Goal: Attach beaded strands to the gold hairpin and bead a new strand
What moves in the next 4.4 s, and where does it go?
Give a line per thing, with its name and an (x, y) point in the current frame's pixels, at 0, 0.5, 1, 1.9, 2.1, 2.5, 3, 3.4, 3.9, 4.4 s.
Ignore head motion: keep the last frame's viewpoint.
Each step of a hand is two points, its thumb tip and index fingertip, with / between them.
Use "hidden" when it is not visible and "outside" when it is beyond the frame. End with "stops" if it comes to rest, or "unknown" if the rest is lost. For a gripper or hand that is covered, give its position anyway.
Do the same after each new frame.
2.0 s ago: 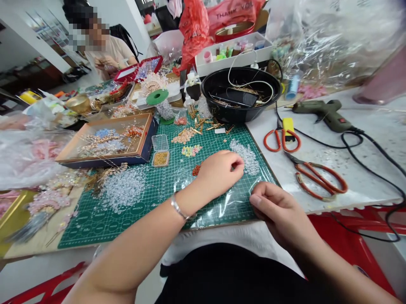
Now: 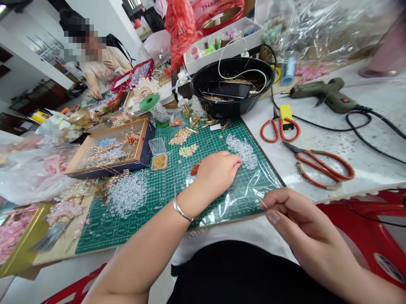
thin beaded wire strand: (262, 203) (272, 201) (257, 223) (263, 209) (271, 210) (278, 206) (257, 235) (253, 248) (250, 251) (248, 247)
left hand: (238, 164)/(242, 167) (252, 178)/(248, 178) (253, 223)/(247, 216) (252, 190)/(253, 192) (244, 168)/(247, 170) (254, 180)/(252, 182) (250, 233)/(242, 228) (247, 251)/(237, 241) (243, 255)/(236, 246) (242, 252)/(233, 241)
right hand: (267, 209)/(264, 211) (274, 206)/(282, 221) (262, 228)/(273, 247) (265, 216)/(267, 223) (278, 210)/(274, 216) (282, 207)/(284, 218) (264, 241)/(269, 259) (264, 257)/(271, 278) (258, 258)/(265, 278) (256, 255)/(262, 272)

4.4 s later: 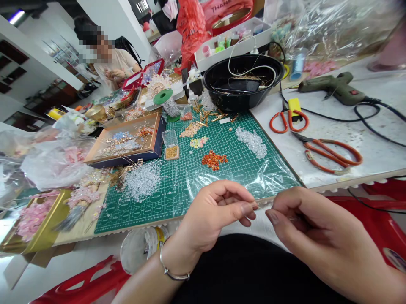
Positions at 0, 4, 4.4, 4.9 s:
thin beaded wire strand: (264, 207) (253, 224) (259, 211) (267, 195)
left hand: (260, 208)/(251, 203) (261, 247)/(253, 244) (269, 237)/(271, 226) (239, 178)/(240, 183)
right hand: (271, 214)/(276, 228) (368, 174)/(374, 197) (259, 223)/(268, 234) (265, 184)/(274, 195)

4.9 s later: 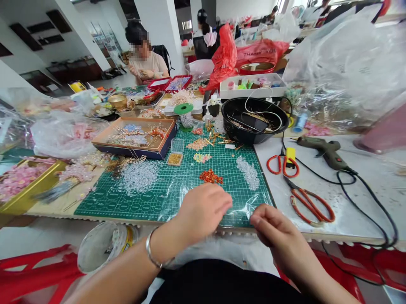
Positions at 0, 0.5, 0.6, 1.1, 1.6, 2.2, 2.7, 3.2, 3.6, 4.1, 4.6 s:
thin beaded wire strand: (250, 225) (254, 227) (254, 227) (265, 241) (272, 246) (274, 239) (274, 236) (274, 236) (277, 231) (281, 246) (285, 261)
left hand: (231, 202)/(230, 207) (249, 190)/(251, 197) (246, 191)/(249, 197) (265, 210)/(258, 202) (273, 215)/(265, 207) (273, 211)/(266, 205) (273, 209)/(265, 202) (273, 210)/(267, 203) (279, 214)/(271, 206) (260, 187)/(256, 189) (250, 181)/(251, 186)
right hand: (251, 214)/(256, 226) (264, 206)/(267, 217) (264, 205)/(267, 215) (270, 227)/(277, 244) (278, 233)/(286, 252) (277, 232)/(284, 246) (277, 228)/(287, 245) (278, 231)/(287, 247) (272, 227)/(274, 237) (276, 213)/(274, 219) (278, 227)/(276, 235)

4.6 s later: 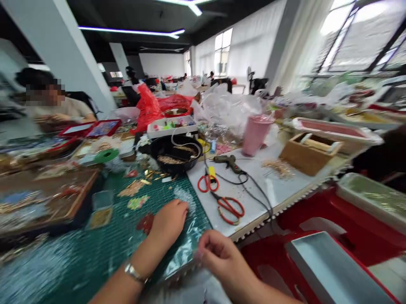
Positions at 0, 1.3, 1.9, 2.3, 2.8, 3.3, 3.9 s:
thin beaded wire strand: (203, 283) (187, 272) (175, 276) (183, 274) (183, 275) (185, 272) (179, 275)
orange bead: hidden hidden hidden hidden hidden (168, 249) (169, 264)
left hand: (183, 211)/(187, 215) (179, 251)/(177, 258) (167, 275)/(172, 276) (148, 237)/(152, 235) (153, 243)/(159, 244) (167, 247)/(164, 247) (169, 264)/(161, 259)
right hand: (191, 251)/(199, 258) (188, 269)/(193, 286) (177, 277)/(180, 281) (185, 270)/(184, 279) (180, 272)/(185, 284) (185, 267)/(189, 275) (182, 273)/(187, 285)

